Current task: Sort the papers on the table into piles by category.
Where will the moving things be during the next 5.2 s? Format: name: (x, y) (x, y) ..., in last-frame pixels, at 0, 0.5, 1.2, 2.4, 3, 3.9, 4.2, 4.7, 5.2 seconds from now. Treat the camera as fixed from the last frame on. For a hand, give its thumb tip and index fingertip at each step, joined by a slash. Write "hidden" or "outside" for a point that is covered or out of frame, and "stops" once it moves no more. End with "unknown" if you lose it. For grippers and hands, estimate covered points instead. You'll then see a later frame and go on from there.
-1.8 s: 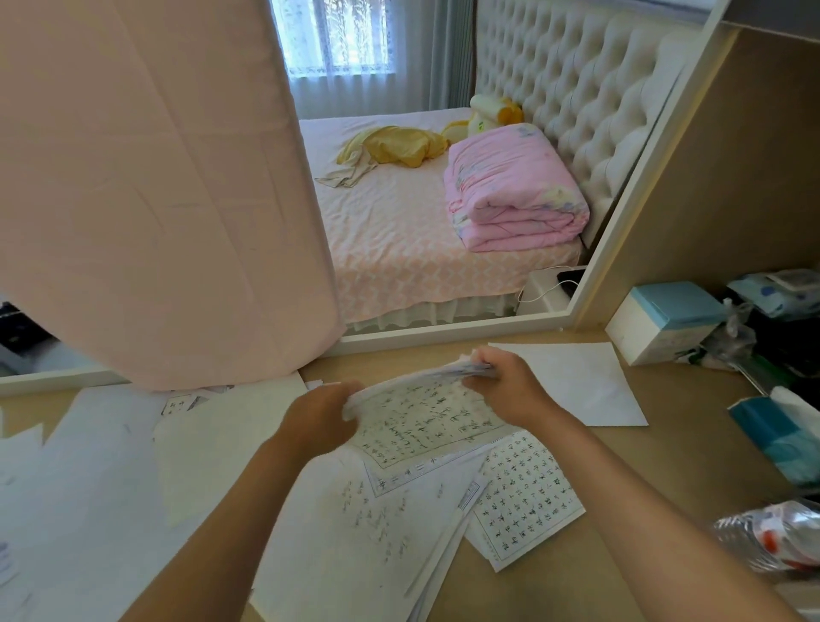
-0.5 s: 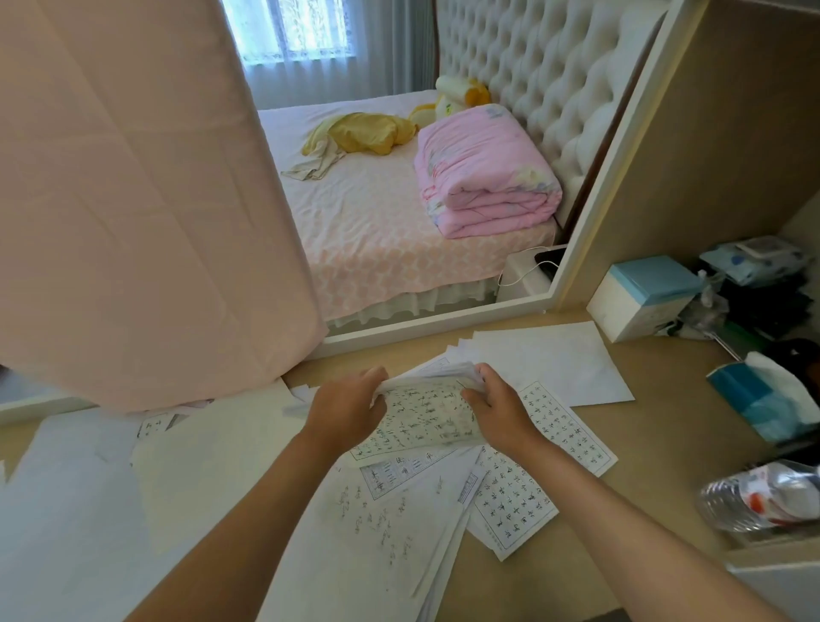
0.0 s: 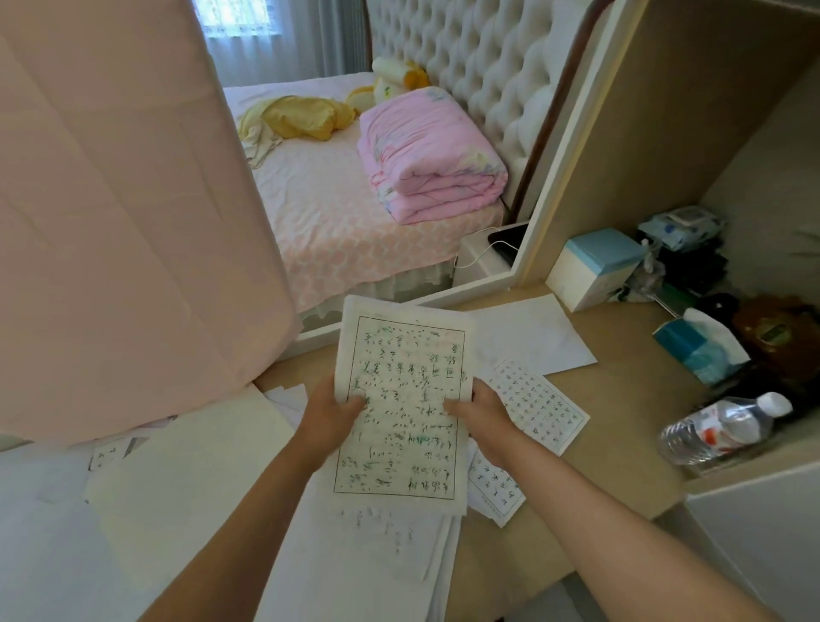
paper stack with green handwriting: (404, 408) (502, 445) (587, 417) (580, 415) stops
practice sheet with red marks: (420, 462) (420, 462) (420, 462) (410, 427) (402, 468) (388, 536) (408, 477) (417, 459) (427, 464)
bunch of off-white sheets with faint writing: (365, 558) (365, 558) (365, 558) (365, 558) (365, 558) (353, 446) (413, 581) (469, 537) (476, 559)
blank white sheet: hidden hidden hidden (257, 525) (257, 525) (257, 525) (257, 525) (257, 525) (350, 590)
left hand: (363, 395)/(363, 383) (473, 437)/(461, 415) (525, 416)/(506, 383) (367, 462)/(343, 416) (347, 436)/(353, 438) (349, 498)/(319, 458) (371, 439)/(360, 438) (361, 429)/(359, 414) (338, 536)/(335, 494)
right hand: (442, 405)/(448, 387) (542, 437)/(544, 405) (569, 424)/(546, 398) (454, 395)/(451, 399) (447, 399)/(438, 387) (409, 482)/(401, 460) (430, 417)/(431, 413) (443, 414)/(471, 392) (453, 413)/(455, 414)

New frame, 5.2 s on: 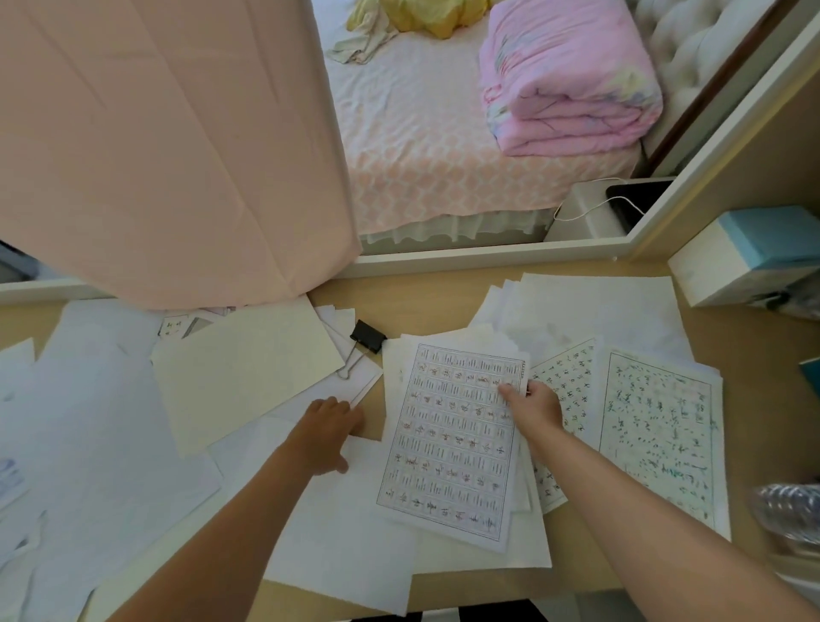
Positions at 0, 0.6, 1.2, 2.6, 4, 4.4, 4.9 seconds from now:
practice sheet with red marks: (452, 440) (460, 433) (498, 372) hidden hidden hidden hidden
bunch of off-white sheets with faint writing: (480, 549) (468, 541) (425, 547) (424, 538) stops
blank white sheet: (346, 526) (318, 399) (427, 443) (432, 408) stops
grid sheets with black calligraphy: (566, 398) (566, 398) (566, 398) (553, 427) (538, 373) (535, 310) (411, 415)
left hand: (350, 467)/(358, 426) (288, 383)/(294, 374) (389, 416)/(391, 401) (518, 412)/(510, 363) (507, 319)/(508, 325) (457, 289)/(464, 283) (361, 435)/(348, 409)
right hand: (502, 386)/(503, 387) (500, 412)/(510, 395) (473, 420)/(480, 401) (555, 413)/(540, 354) (538, 320)/(563, 285) (554, 322)/(554, 318) (446, 422)/(449, 399)

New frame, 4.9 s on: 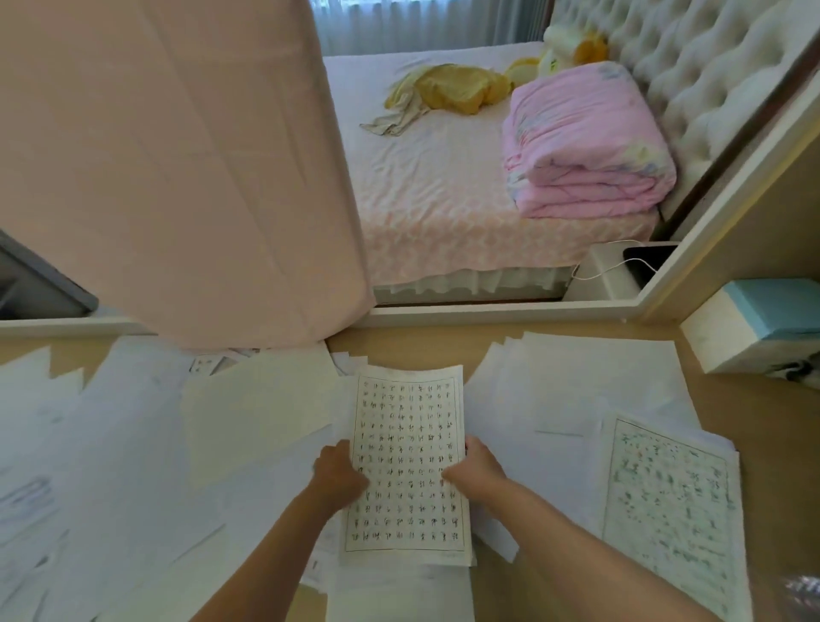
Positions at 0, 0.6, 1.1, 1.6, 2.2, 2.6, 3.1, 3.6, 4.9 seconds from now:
bunch of off-white sheets with faint writing: (400, 596) outside outside (429, 302) hidden hidden hidden hidden hidden
grid sheets with black calligraphy: (407, 464) (378, 490) (378, 496) (399, 409) (435, 469) (422, 452) (441, 432) (655, 520) (674, 499)
bunch of blank white sheets: (570, 410) (570, 410) (570, 410) (570, 410) (570, 410) (570, 410) (570, 410) (570, 410) (547, 426)
left hand: (361, 481)/(351, 454) (337, 488)/(326, 469) (343, 492)/(330, 467) (360, 396)/(359, 384) (366, 391)/(373, 413) (381, 424)/(367, 406) (387, 412)/(394, 384) (599, 477)/(603, 464) (494, 417)/(470, 401)
right hand: (445, 474)/(450, 451) (422, 491)/(452, 481) (417, 503)/(425, 484) (459, 431)/(465, 415) (480, 448)/(491, 415) (476, 453)/(472, 420) (507, 443)/(509, 421) (719, 532)/(731, 499) (544, 451)/(526, 414)

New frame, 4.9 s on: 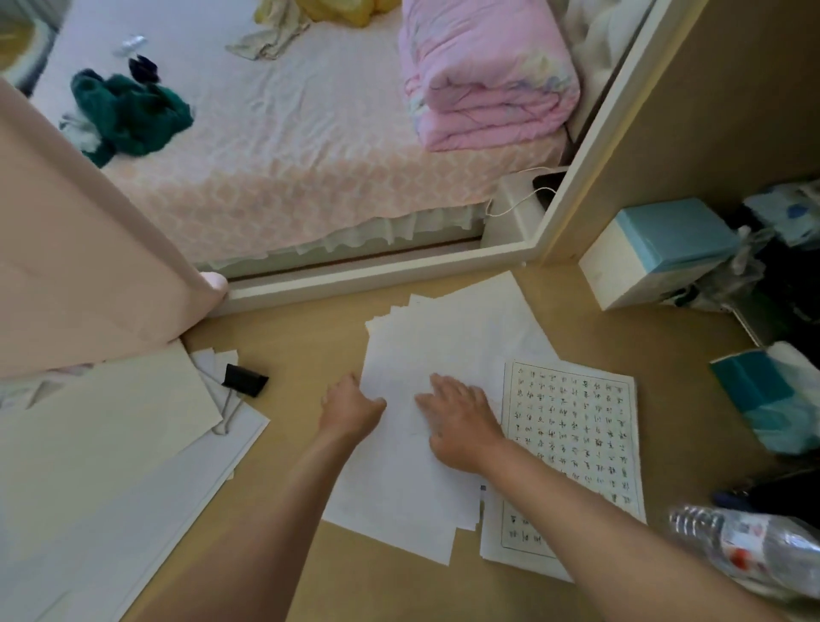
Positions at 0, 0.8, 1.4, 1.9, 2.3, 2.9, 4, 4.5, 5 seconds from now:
bunch of blank white sheets: (429, 410) (325, 456) (289, 478) (251, 450) (315, 466) (330, 466) (298, 516) (305, 525) (353, 524)
left hand: (382, 401)/(359, 386) (256, 444)/(222, 410) (186, 475)/(191, 481) (194, 530)/(189, 494) (227, 495)/(236, 495) (265, 431)/(264, 417) (242, 489)/(233, 465) (246, 486)/(249, 473) (315, 512)/(286, 478)
right hand: (438, 429)/(420, 390) (384, 448)/(374, 412) (348, 454)/(358, 417) (289, 443)/(315, 430) (366, 459)/(352, 448) (363, 430)/(367, 402) (350, 469)/(358, 429) (349, 475)/(348, 480) (399, 484)/(417, 462)

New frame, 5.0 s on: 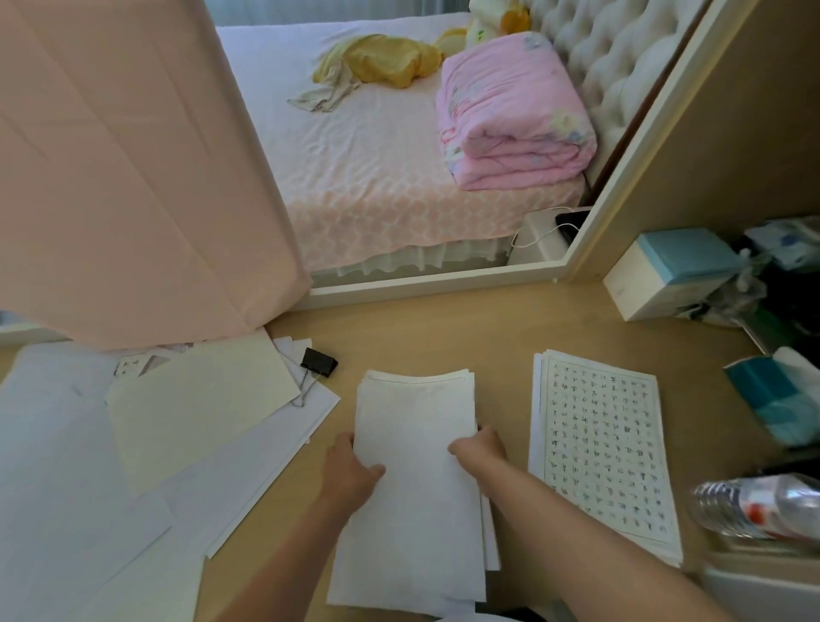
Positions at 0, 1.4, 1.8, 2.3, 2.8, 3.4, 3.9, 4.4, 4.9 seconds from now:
bunch of blank white sheets: (413, 487) (378, 397) (534, 436) (594, 453) (469, 441) (412, 445) stops
blank cream sheet: (199, 404) (199, 404) (199, 404) (199, 404) (199, 404) (199, 404) (226, 415) (224, 480) (182, 454)
thin bunch of white sheets: (243, 468) (243, 468) (243, 468) (243, 468) (243, 468) (243, 468) (294, 491) (312, 512) (292, 495)
black binder clip: (319, 363) (319, 363) (319, 363) (319, 363) (319, 363) (319, 363) (332, 346) (344, 335) (344, 335)
left hand: (385, 468)/(358, 441) (316, 396)/(316, 373) (481, 394)/(484, 384) (571, 436)/(545, 395) (443, 426)/(417, 387) (260, 437)/(250, 405) (202, 482)/(196, 450) (169, 485)/(118, 442) (74, 490)/(75, 476)
right hand: (455, 451)/(468, 438) (425, 411)/(425, 383) (592, 428)/(603, 405) (641, 456)/(664, 428) (514, 436)/(533, 401) (330, 435)/(333, 401) (292, 395)/(303, 360) (248, 465)/(245, 422) (243, 460)/(267, 418)

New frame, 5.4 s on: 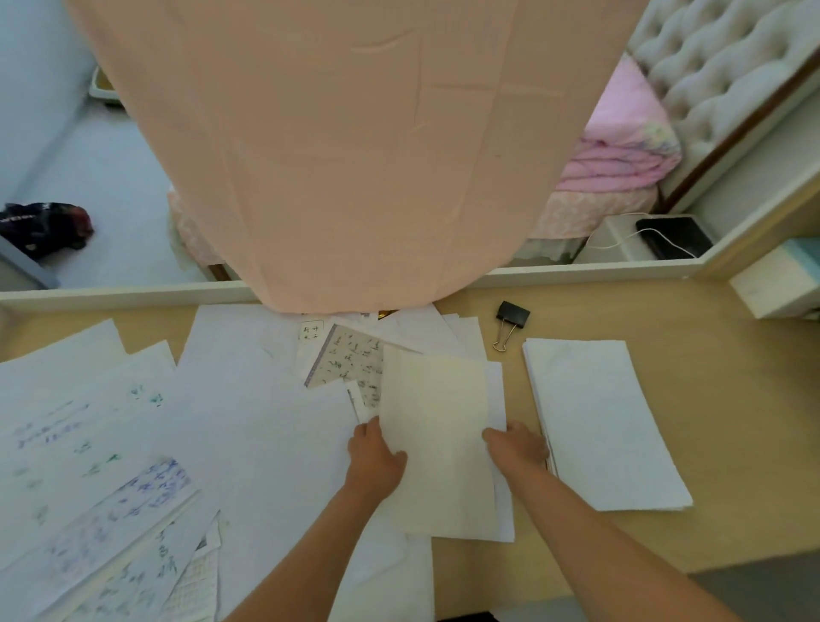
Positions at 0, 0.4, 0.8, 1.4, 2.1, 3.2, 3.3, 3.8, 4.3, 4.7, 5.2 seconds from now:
blank cream sheet: (438, 442) (450, 447) (432, 415) (339, 457) (340, 442) (394, 429) (433, 429) (441, 443) (408, 457) (370, 462) (349, 447)
thin bunch of white sheets: (500, 462) (470, 545) (475, 509) hidden hidden hidden hidden hidden hidden hidden hidden
blank white sheet: (275, 487) (275, 487) (275, 487) (228, 485) (229, 467) (323, 503) hidden hidden hidden hidden hidden
pale off-white sheet: (391, 590) (391, 590) (391, 590) (391, 590) (391, 590) (391, 590) (391, 590) (391, 590) (327, 530) (287, 525) hidden
left hand: (402, 452)/(381, 422) (427, 438)/(409, 436) (408, 411)/(369, 391) (238, 494)/(198, 479) (193, 489)/(201, 491) (353, 412)/(343, 398) (376, 426)/(358, 410) (413, 448)/(403, 436) (327, 476)/(285, 454) (282, 443)/(285, 443) (274, 443)/(268, 423)
right hand: (484, 437)/(495, 437) (497, 445)/(510, 435) (482, 407)/(476, 383) (359, 444)/(361, 434) (350, 439)/(351, 426) (426, 430)/(429, 413) (463, 434)/(471, 420) (486, 446)/(496, 431) (455, 447)/(455, 434) (403, 456)/(405, 440) (366, 427)/(367, 411)

